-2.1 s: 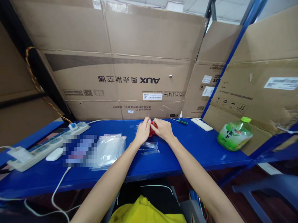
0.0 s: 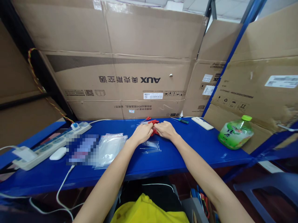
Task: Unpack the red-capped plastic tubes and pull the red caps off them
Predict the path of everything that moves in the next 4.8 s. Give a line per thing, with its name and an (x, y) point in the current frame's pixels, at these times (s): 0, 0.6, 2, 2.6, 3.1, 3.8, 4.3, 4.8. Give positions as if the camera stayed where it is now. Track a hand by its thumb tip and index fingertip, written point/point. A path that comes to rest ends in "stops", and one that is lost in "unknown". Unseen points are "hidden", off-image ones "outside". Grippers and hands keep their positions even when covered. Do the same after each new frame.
clear plastic tube with red cap: hidden (154, 124) (154, 125) (156, 124) (158, 124) (160, 122) (159, 122) (162, 121)
left hand: (151, 129)/(153, 130) (153, 125)/(155, 125) (151, 128)/(153, 131) (156, 130)/(157, 132) (158, 131)/(156, 132) (158, 128)/(160, 130) (158, 129)/(161, 130) (160, 128)/(159, 132)
right hand: (154, 129)/(156, 129) (156, 126)/(159, 128) (155, 127)/(155, 127) (158, 117)/(160, 127) (156, 118)/(158, 130) (156, 118)/(158, 129) (156, 118)/(157, 129) (158, 117)/(160, 127)

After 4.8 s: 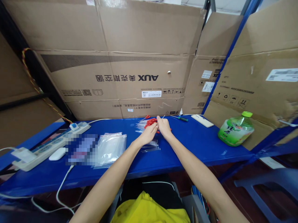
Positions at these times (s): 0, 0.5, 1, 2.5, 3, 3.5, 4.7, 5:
clear plastic tube with red cap: (161, 120) (162, 119) (154, 121) (151, 124) hidden hidden hidden hidden
left hand: (159, 126)/(158, 130) (159, 124)/(159, 129) (155, 124)/(157, 125) (152, 123)/(152, 122) (146, 128)/(148, 128) (144, 129)/(147, 128) (150, 126)/(153, 125) (149, 127)/(150, 129)
right hand: (157, 115)/(159, 126) (159, 114)/(160, 125) (155, 116)/(154, 120) (153, 127)/(154, 126) (170, 122)/(172, 125) (172, 119)/(173, 119) (155, 123)/(154, 122) (152, 127)/(152, 125)

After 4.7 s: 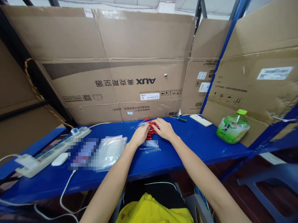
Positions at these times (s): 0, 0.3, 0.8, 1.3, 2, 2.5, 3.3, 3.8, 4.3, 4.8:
left hand: (149, 128)/(152, 127) (149, 129)/(150, 131) (151, 129)/(151, 131) (146, 126)/(147, 129) (153, 143)/(152, 142) (146, 136)/(146, 137) (147, 129)/(148, 132) (149, 130)/(149, 134) (150, 128)/(150, 132) (148, 122)/(149, 123)
right hand: (154, 125)/(153, 123) (151, 129)/(152, 127) (153, 129)/(155, 128) (171, 117)/(171, 118) (166, 125)/(167, 126) (158, 124)/(158, 126) (149, 131)/(149, 129) (151, 130)/(152, 130) (153, 128)/(154, 127) (157, 124)/(157, 125)

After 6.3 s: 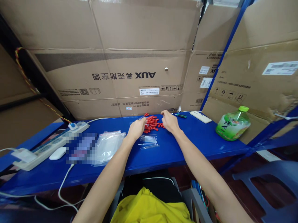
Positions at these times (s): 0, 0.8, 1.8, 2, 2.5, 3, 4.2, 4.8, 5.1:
clear plastic tube with red cap: hidden hidden (151, 115) (150, 115) (145, 112) (155, 114) (149, 116) stops
left hand: (146, 121)/(146, 123) (148, 123)/(148, 125) (149, 116)/(149, 122) (145, 118)/(145, 123) (148, 115)/(152, 115) (150, 121)/(152, 122) (146, 120)/(151, 118) (148, 119)/(148, 124) (148, 119)/(145, 124)
right hand: (163, 116)/(159, 114) (152, 123)/(151, 120) (152, 111)/(152, 118) (161, 107)/(160, 114) (149, 116)/(147, 119) (150, 114)/(152, 123) (145, 115)/(146, 123) stops

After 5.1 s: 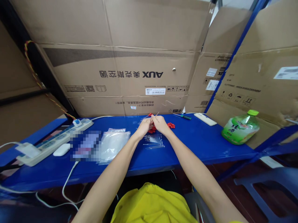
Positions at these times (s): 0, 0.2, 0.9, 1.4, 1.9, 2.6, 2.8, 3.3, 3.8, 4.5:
left hand: (154, 118)/(151, 123) (155, 121)/(152, 124) (156, 121)/(152, 125) (155, 123)/(153, 125) (158, 119)/(154, 124) (156, 114)/(156, 122) (158, 120)/(157, 125) (154, 122)/(158, 122) (157, 123)/(159, 125) (149, 120)/(150, 119)
right hand: (151, 114)/(153, 124) (153, 113)/(154, 124) (153, 115)/(154, 123) (153, 115)/(154, 124) (156, 112)/(157, 121) (157, 112)/(158, 119) (157, 111)/(158, 122) (155, 114)/(154, 122) (158, 114)/(158, 122) (162, 111)/(157, 115)

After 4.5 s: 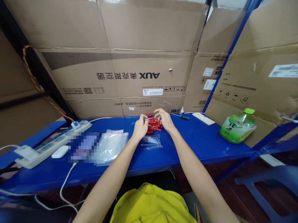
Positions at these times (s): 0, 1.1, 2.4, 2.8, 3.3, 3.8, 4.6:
clear plastic tube with red cap: (156, 116) (150, 134) hidden hidden hidden hidden hidden
clear plastic tube with red cap: hidden hidden hidden (147, 124) (143, 115) (150, 121) (155, 119)
left hand: (146, 120)/(147, 120) (146, 122)/(147, 123) (147, 133)/(147, 133) (147, 128)/(149, 127) (145, 116)/(145, 115) (148, 125)/(150, 125) (150, 124)/(153, 123)
right hand: (159, 112)/(154, 115) (149, 136)/(149, 134) (168, 123)/(171, 128) (167, 117)/(168, 122) (148, 121)/(147, 122) (151, 123)/(151, 125) (152, 116)/(154, 126)

